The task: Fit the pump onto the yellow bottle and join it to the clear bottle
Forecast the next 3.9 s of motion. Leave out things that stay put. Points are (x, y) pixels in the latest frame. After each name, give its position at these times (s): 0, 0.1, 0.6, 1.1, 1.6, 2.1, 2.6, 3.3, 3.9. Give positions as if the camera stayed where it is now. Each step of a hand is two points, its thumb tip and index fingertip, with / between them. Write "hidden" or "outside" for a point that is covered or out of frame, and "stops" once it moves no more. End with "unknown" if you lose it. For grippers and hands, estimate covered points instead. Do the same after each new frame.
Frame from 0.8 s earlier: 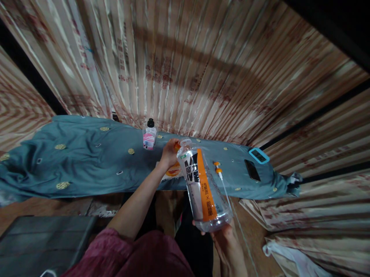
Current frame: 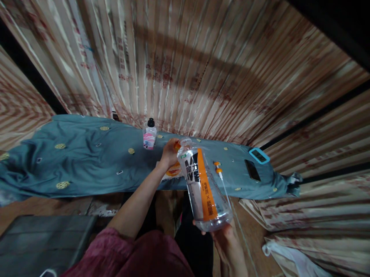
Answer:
right hand: (224, 222)/(209, 213) (224, 221)/(209, 213) (224, 220)/(210, 213) (225, 222)/(210, 213) (225, 222)/(210, 214) (225, 222)/(210, 214) (225, 221)/(210, 213) (224, 220)/(211, 214) (221, 220)/(210, 205)

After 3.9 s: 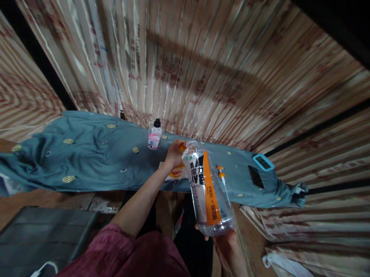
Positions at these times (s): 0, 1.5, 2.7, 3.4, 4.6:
right hand: (224, 226)/(212, 210) (231, 228)/(212, 214) (231, 225)/(213, 213) (223, 226)/(212, 207) (232, 225)/(213, 207)

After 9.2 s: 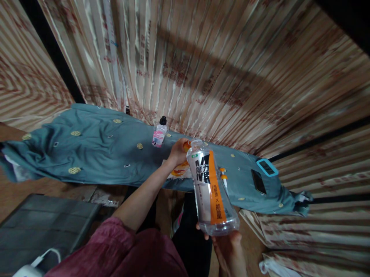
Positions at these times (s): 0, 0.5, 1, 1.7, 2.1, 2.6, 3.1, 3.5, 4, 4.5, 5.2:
right hand: (237, 228)/(214, 213) (238, 228)/(215, 211) (237, 228)/(214, 211) (235, 227)/(214, 211) (231, 228)/(214, 209) (225, 228)/(214, 204) (226, 229)/(213, 206) (230, 226)/(212, 205) (223, 225)/(211, 206) (222, 223)/(210, 207) (225, 221)/(209, 208)

